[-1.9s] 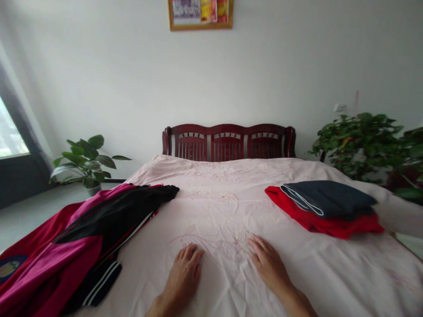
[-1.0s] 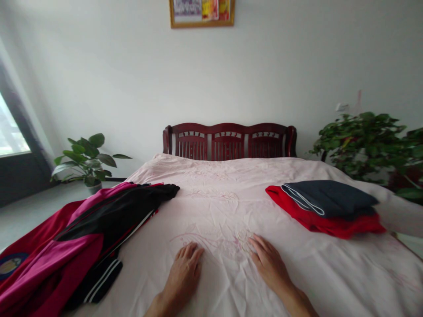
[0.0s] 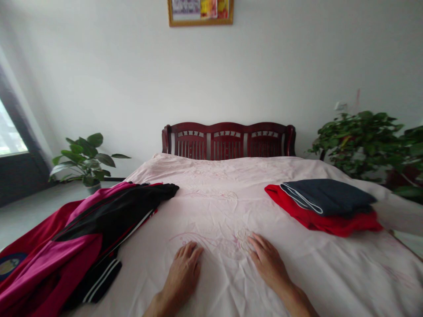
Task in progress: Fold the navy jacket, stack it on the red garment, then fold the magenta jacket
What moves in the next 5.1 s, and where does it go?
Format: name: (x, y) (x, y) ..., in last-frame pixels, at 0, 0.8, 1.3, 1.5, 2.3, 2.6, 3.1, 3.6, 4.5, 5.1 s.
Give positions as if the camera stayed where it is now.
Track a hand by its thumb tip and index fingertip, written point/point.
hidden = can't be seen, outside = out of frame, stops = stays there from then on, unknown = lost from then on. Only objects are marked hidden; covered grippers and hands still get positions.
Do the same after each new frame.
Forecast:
left hand: (196, 261)/(203, 249) (196, 262)/(203, 249) (197, 260)/(203, 249) (196, 260)/(203, 249) (196, 262)/(203, 249) (196, 262)/(203, 249) (196, 262)/(203, 249) (196, 262)/(203, 249) (194, 273)/(205, 258) (108, 242)/(113, 229)

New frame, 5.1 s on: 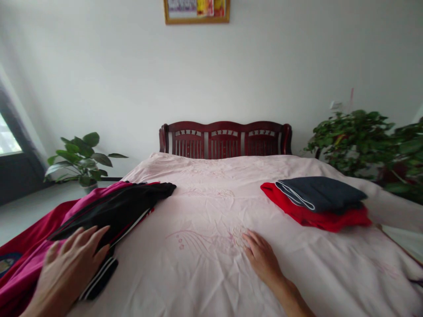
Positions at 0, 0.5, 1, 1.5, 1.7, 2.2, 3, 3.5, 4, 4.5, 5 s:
magenta and black jacket: (89, 222) (113, 222) (134, 223) (206, 235) stops
right hand: (249, 246)/(242, 235) (248, 246)/(242, 234) (247, 245)/(242, 234) (249, 244)/(244, 234) (250, 245)/(243, 234) (250, 246)/(243, 234) (250, 246)/(243, 234) (253, 238)/(247, 233) (261, 232)/(256, 230) stops

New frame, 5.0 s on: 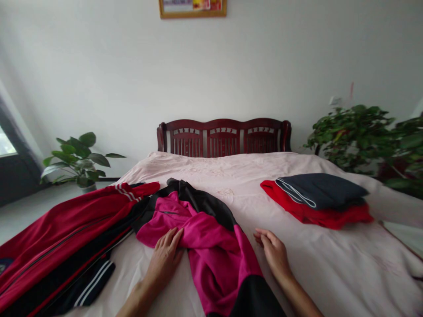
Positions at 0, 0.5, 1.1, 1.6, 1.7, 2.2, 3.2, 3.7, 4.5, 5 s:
right hand: (261, 233)/(256, 230) (261, 233)/(256, 230) (261, 233)/(256, 230) (261, 233)/(256, 230) (260, 231)/(256, 230) (245, 246)/(229, 239) (255, 235)/(256, 246) stops

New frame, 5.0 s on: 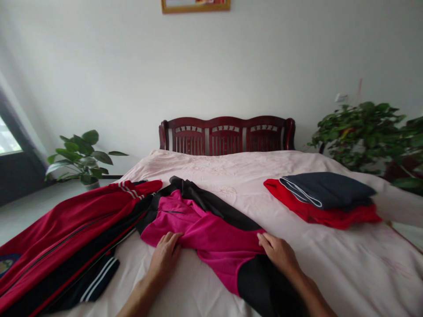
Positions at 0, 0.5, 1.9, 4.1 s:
left hand: (179, 243)/(185, 235) (178, 243)/(185, 235) (178, 243)/(185, 235) (162, 237)/(163, 241)
right hand: (260, 236)/(260, 247) (260, 235)/(260, 246) (260, 235)/(260, 246) (268, 218)/(263, 215)

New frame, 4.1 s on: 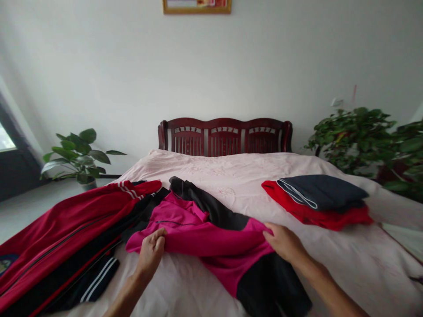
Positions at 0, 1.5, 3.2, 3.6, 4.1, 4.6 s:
magenta and black jacket: (211, 240) (222, 251) (229, 247) (227, 250) (229, 246) (229, 243)
left hand: (163, 237)/(164, 242) (178, 218)/(178, 221) (191, 190)/(190, 190) (160, 200)/(166, 200) unknown

